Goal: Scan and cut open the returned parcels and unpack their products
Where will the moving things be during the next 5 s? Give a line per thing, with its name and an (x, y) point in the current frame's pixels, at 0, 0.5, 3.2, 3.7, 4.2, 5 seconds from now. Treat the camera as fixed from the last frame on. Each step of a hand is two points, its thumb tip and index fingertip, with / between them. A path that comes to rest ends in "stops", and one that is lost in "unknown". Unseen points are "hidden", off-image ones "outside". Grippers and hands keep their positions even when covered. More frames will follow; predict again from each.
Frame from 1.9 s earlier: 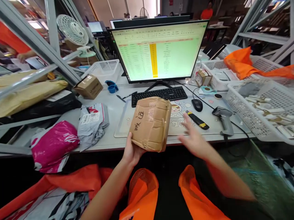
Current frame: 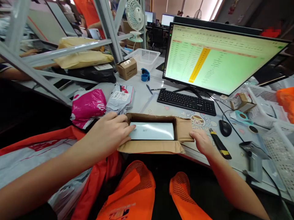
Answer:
white product box: (153, 131) (148, 133) hidden (153, 123) (158, 127) (145, 128)
grey barcode scanner: (254, 158) (254, 158) (254, 158) (246, 152) (220, 170) hidden
left hand: (131, 134)/(134, 132) (128, 134)/(141, 122) unknown
right hand: (189, 129)/(196, 137) (190, 142)/(166, 132) outside (239, 154)/(243, 157) (213, 176)/(209, 164) unknown

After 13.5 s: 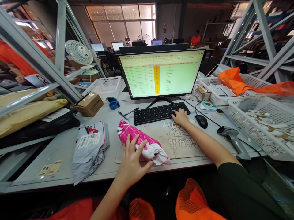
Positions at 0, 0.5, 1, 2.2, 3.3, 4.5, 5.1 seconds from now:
pink and white plastic mailer: (142, 144) (147, 141) (154, 145) (148, 146) (153, 150) (160, 155) (161, 158)
black and yellow utility knife: (203, 137) (202, 136) (189, 161) (163, 157) (208, 135) stops
left hand: (150, 158)/(146, 142) (139, 144)/(139, 127) (146, 140)/(142, 134) (146, 160)/(147, 161) (156, 149)/(154, 156) (161, 160)/(156, 156) (150, 147)/(147, 148)
right hand: (173, 115)/(176, 113) (203, 140)/(206, 136) (190, 161)/(182, 153) (165, 162)/(161, 153) (159, 158)/(157, 149) (169, 170)/(170, 169) (177, 172)/(184, 176)

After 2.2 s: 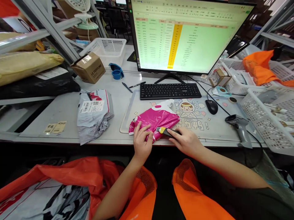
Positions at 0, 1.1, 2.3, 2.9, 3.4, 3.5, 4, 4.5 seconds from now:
pink and white plastic mailer: (154, 121) (159, 125) (166, 131) (166, 134) (171, 134) (161, 141) (172, 151) (160, 127)
black and yellow utility knife: (169, 133) (215, 121) stops
white product box with handwriting: hidden hidden (173, 137) (169, 133) (173, 140) (172, 142) (175, 145) (154, 127)
left hand: (151, 133)/(152, 134) (162, 125)/(159, 131) (166, 135)/(161, 131) (157, 122)/(153, 123) (163, 158)/(161, 152) (164, 166)/(160, 159) (154, 154)/(143, 154) (152, 141)/(154, 133)
right hand: (170, 138)/(167, 129) (164, 133)/(164, 125) (173, 145)/(174, 145) (181, 148)/(186, 152) (163, 156)/(168, 158) (166, 161)/(174, 161) (192, 162)/(203, 168) (153, 139)/(158, 140)

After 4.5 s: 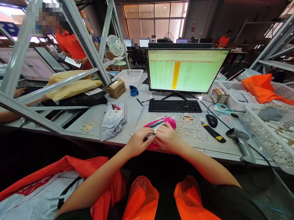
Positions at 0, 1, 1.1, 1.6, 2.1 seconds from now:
pink and white plastic mailer: (160, 130) (152, 129) (150, 128) (155, 123) (161, 138)
white product box with handwriting: (155, 129) (150, 126) (147, 123) (151, 123) (162, 141)
left hand: (153, 139)/(155, 134) (145, 126)/(148, 125) (142, 122)/(145, 122) (153, 131)/(151, 117) (167, 127)/(164, 124)
right hand: (154, 137)/(158, 140) (153, 141)/(153, 135) (150, 140)/(149, 133) (158, 121)/(159, 122) (169, 127)/(174, 127)

